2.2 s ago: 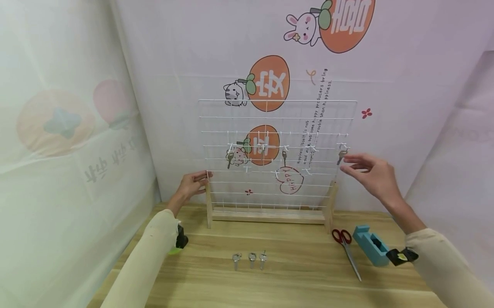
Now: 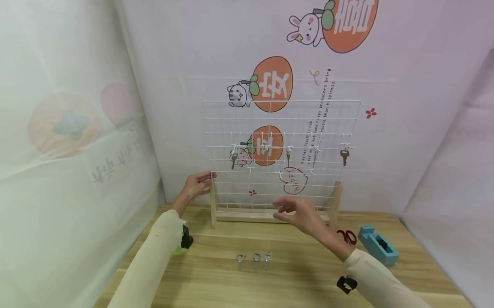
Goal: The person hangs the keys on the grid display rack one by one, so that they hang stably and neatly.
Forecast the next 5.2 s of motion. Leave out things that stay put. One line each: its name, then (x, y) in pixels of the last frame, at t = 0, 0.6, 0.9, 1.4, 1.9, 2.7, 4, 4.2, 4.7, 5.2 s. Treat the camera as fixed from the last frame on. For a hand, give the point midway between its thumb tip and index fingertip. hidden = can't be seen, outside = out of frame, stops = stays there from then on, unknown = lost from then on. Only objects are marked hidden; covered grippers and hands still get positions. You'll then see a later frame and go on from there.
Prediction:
silver key with ring: (240, 260) (240, 260) (240, 260) (240, 260) (240, 259) (246, 244) (249, 181) (249, 181) (250, 178) (251, 176)
right hand: (278, 211) (260, 225) (254, 232) (248, 245) (247, 253) (251, 239) (254, 173) (254, 173) (257, 175) (261, 185)

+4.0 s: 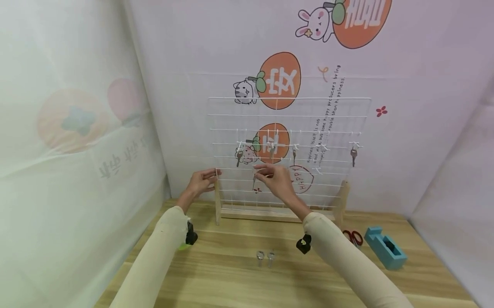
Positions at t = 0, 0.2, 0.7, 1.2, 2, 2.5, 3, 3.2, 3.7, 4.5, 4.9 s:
right hand: (260, 172) (260, 171) (263, 173) (266, 184) (267, 216) (268, 237) (268, 249) (267, 254) (266, 259) (265, 249) (268, 241)

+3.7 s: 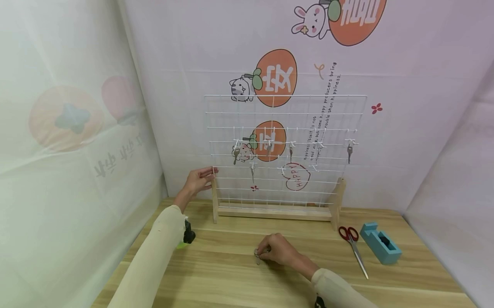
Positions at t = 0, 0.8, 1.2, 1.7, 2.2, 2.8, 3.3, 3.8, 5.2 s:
silver key with ring: (257, 254) (257, 255) (260, 250) (265, 235) (275, 207) (283, 186) (282, 183) (281, 179) (281, 179)
right hand: (263, 257) (262, 246) (265, 238) (271, 225) (282, 200) (291, 176) (292, 174) (292, 180) (278, 231)

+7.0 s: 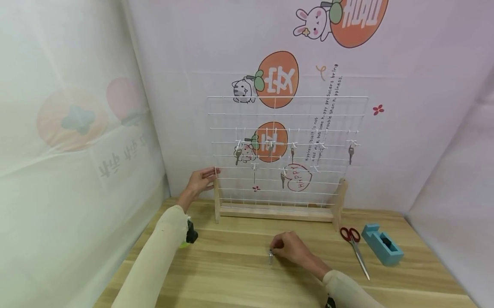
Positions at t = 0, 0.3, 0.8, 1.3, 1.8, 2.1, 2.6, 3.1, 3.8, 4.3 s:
silver key with ring: (271, 256) (272, 257) (273, 255) (282, 239) (298, 224) (301, 218) (313, 200) (318, 184) (319, 180) (313, 178)
right hand: (277, 251) (278, 251) (279, 245) (289, 234) (304, 220) (308, 213) (321, 195) (328, 178) (327, 173) (332, 174)

